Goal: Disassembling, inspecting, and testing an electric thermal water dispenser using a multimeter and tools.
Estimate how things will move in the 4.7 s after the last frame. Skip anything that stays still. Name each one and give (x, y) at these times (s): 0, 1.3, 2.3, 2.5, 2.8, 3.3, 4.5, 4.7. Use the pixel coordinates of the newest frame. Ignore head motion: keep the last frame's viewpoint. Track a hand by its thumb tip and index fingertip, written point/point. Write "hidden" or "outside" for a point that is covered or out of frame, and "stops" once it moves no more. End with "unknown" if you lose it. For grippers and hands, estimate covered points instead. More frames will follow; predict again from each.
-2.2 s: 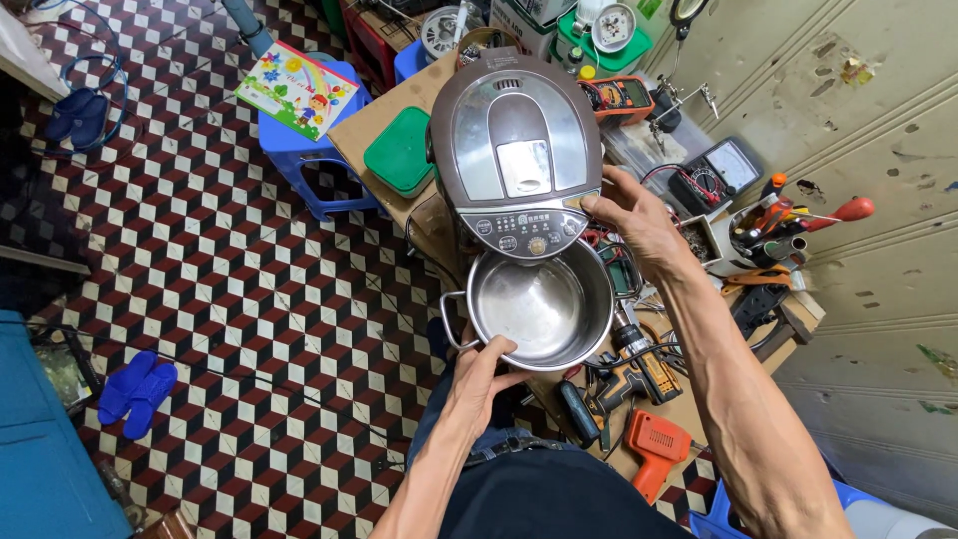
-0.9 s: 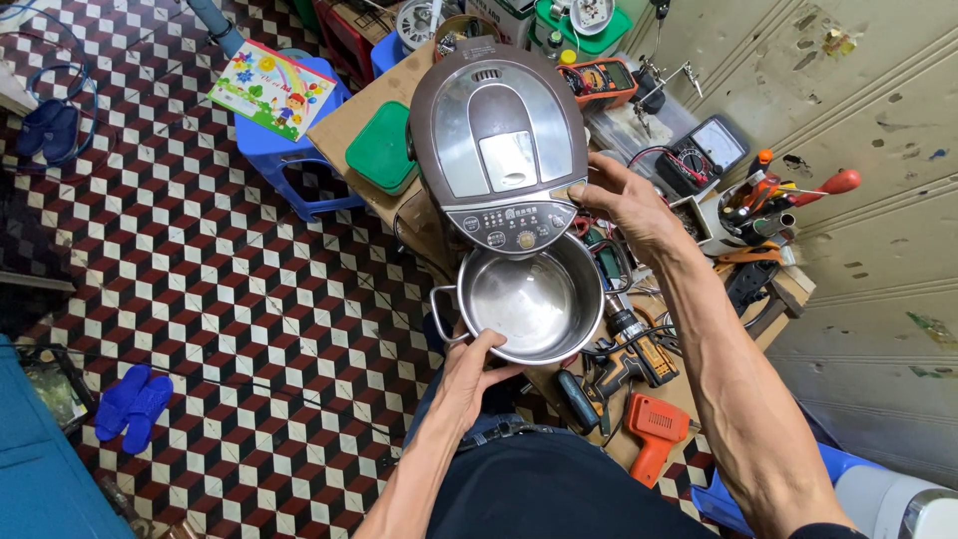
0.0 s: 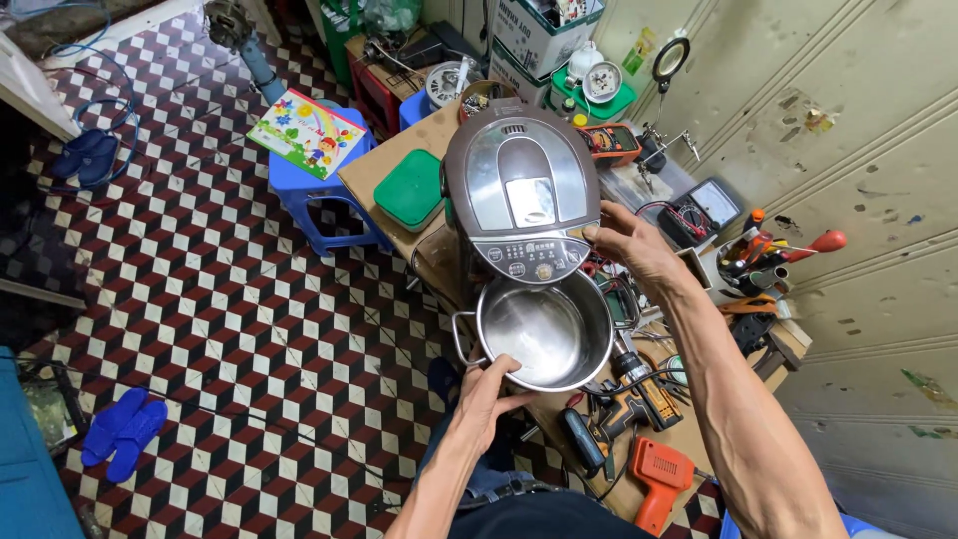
right hand: (589, 229)/(586, 204) (601, 236)/(602, 212) (644, 251)/(626, 242) (653, 275)/(642, 265) (650, 299)/(646, 284) (643, 298)/(644, 281) (563, 319)/(580, 298) (563, 312)/(581, 291)

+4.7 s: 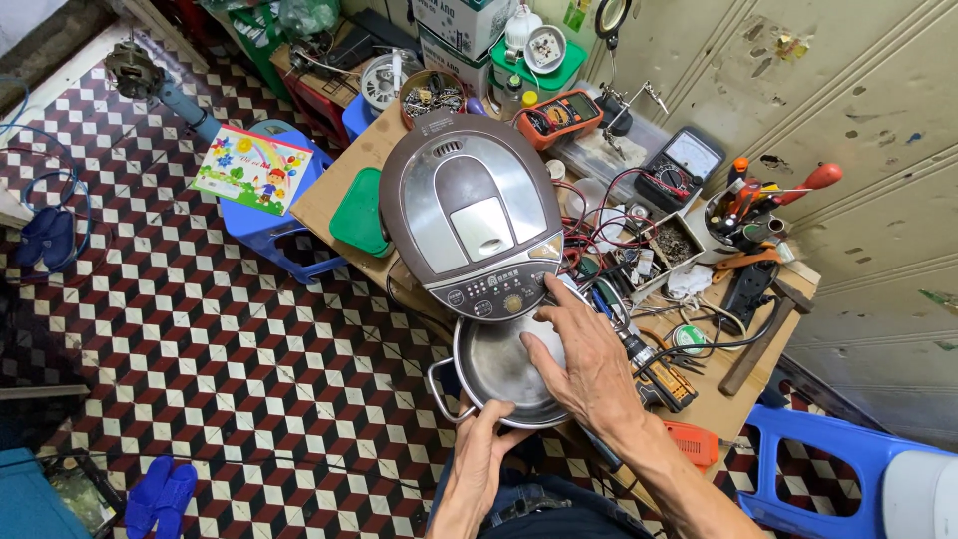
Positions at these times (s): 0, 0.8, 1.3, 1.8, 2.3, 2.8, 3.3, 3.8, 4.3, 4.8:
stainless steel pot: (519, 356) (520, 358) (520, 360) (537, 345) (541, 348) (542, 352) (543, 352) (543, 352) (533, 344) (528, 345)
left hand: (503, 404)/(512, 381) (505, 404)/(513, 385) (502, 405)/(502, 376) (485, 389)/(489, 374) (484, 393)/(484, 375) (486, 389)/(480, 371) (488, 387)/(486, 370) (485, 383)/(476, 362) (487, 385)/(489, 364) (500, 395)/(506, 377)
right hand: (529, 342)/(543, 315) (530, 342)/(541, 324) (530, 359)/(541, 343) (456, 386)/(463, 357) (454, 377)/(462, 353) (460, 371)/(463, 355) (458, 371)/(463, 358) (460, 377)/(464, 358) (480, 381)/(494, 365) (506, 378)/(527, 364)

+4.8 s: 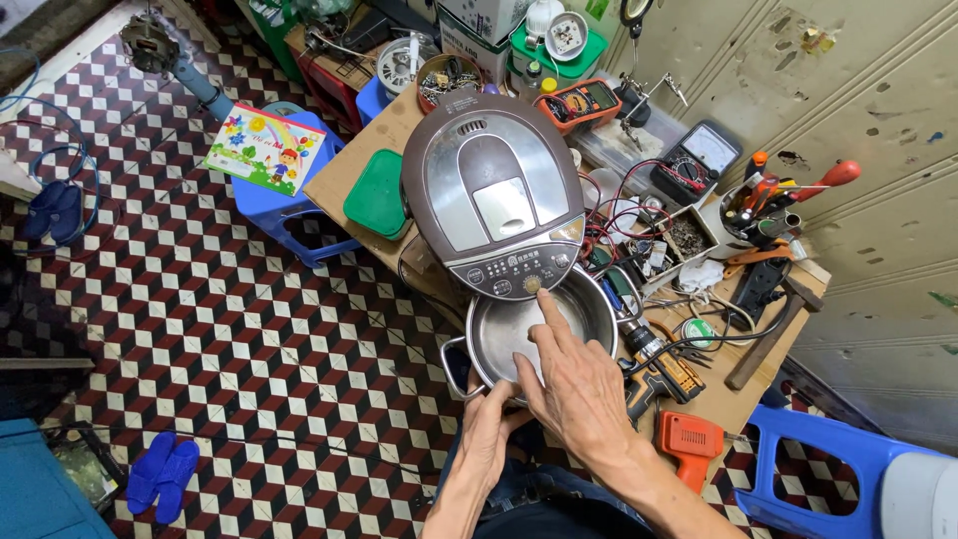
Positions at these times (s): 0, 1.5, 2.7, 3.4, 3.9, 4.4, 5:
left hand: (510, 381)/(516, 364) (499, 372)/(495, 350) (516, 385)/(526, 370) (522, 388)/(519, 362) (528, 388)/(527, 369) (525, 389)/(528, 370) (526, 388)/(518, 365)
right hand: (520, 362)/(541, 349) (495, 360)/(506, 342) (550, 328)/(562, 306) (557, 328)/(561, 303) (552, 330)/(559, 312) stops

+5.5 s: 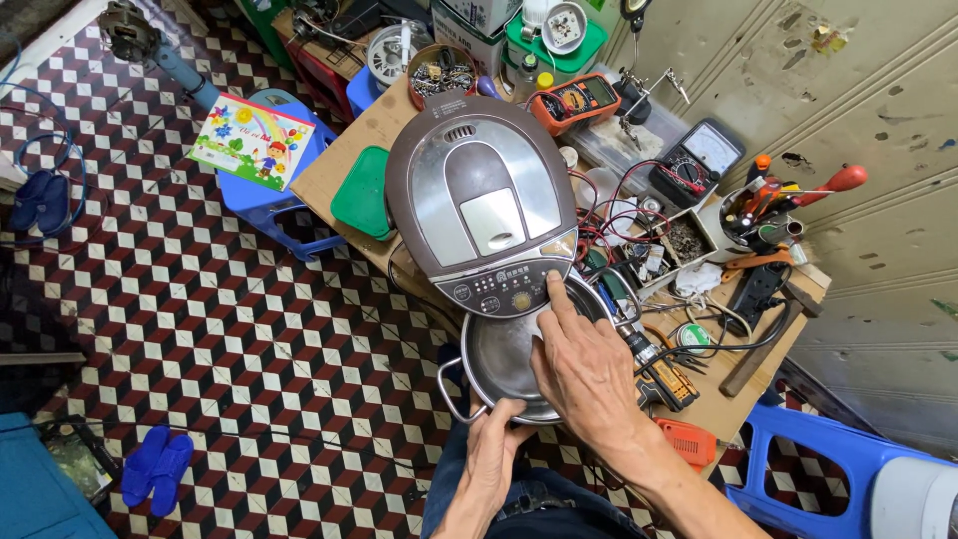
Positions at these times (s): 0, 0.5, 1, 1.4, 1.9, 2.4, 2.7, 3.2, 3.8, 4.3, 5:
left hand: (516, 404)/(516, 377) (515, 406)/(507, 371) (510, 407)/(507, 373) (512, 409)/(506, 373) (498, 418)/(505, 385) (484, 412)/(512, 403) (485, 413)/(508, 403) (476, 408)/(493, 377) (483, 400)/(468, 368) (480, 409)/(484, 373) (492, 402)/(487, 371)
right hand: (541, 346)/(550, 330) (540, 349)/(546, 327) (532, 377)/(541, 361) (540, 413)/(552, 398) (548, 401)/(561, 373) (501, 402)/(505, 359) (503, 393)/(509, 350) (480, 393)/(477, 360) (455, 382)/(450, 353) (487, 388)/(491, 363) (480, 381)/(482, 359)

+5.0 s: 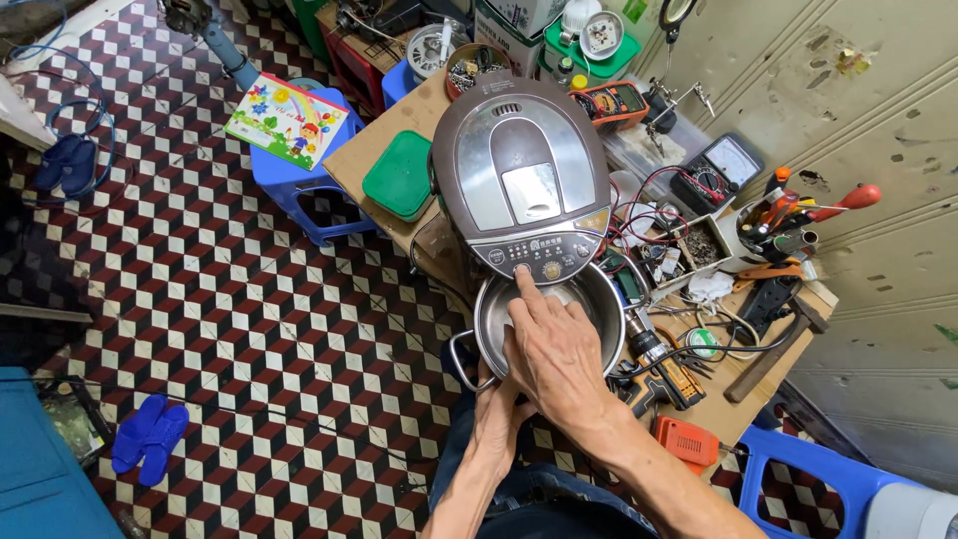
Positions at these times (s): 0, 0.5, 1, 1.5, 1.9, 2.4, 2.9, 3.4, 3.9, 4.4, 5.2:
stainless steel pot: (549, 325) (550, 326) (553, 326) (554, 327) (554, 331) (536, 333) (423, 356) (387, 304) (427, 232) (303, 130) (303, 130)
left hand: (518, 363)/(511, 340) (517, 362)/(507, 337) (516, 362)/(499, 335) (510, 355)/(497, 335) (515, 357)/(495, 332) (489, 381)/(494, 361) (392, 403)/(405, 396) (360, 338)/(340, 329) (415, 241)/(390, 234) (393, 259)/(386, 256) (537, 198)/(494, 157)
right hand: (514, 334)/(519, 312) (509, 338)/(515, 312) (493, 335)/(500, 310) (484, 334)/(486, 295) (484, 322)/(491, 303) (486, 344)/(496, 317) (432, 408)/(435, 378) (438, 424)/(446, 396) (498, 444)/(505, 440) (528, 405)/(533, 396) (676, 237)/(673, 228)

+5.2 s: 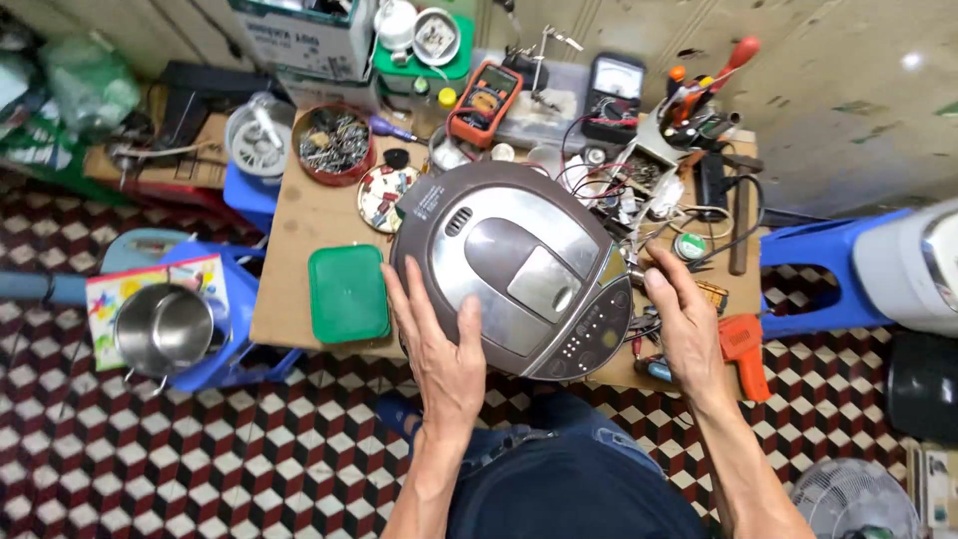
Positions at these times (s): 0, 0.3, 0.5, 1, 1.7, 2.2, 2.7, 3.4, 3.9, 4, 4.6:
brown and silver electric water dispenser: (512, 269) (492, 251) (497, 239) (465, 233) (466, 257) (454, 268) (456, 260) (461, 256) (459, 233) (458, 231) (468, 238)
left hand: (476, 304)/(410, 264) (422, 262)/(379, 221) (422, 246)/(388, 203) (403, 229)/(353, 213) (395, 233)/(372, 224) (380, 239)/(359, 234) (386, 238)/(363, 231) (390, 231)/(365, 225) (387, 218)/(364, 202) (383, 217)/(362, 200) (389, 227)/(371, 207)
right hand: (656, 278)/(651, 253) (613, 284)/(600, 247) (612, 285)/(600, 250) (627, 253)/(608, 250) (533, 206)/(518, 205) (502, 201)/(508, 208) (491, 213)/(500, 219) (502, 189)/(511, 187) (532, 181)/(535, 184) (545, 186)/(545, 184) (570, 265)/(571, 227)

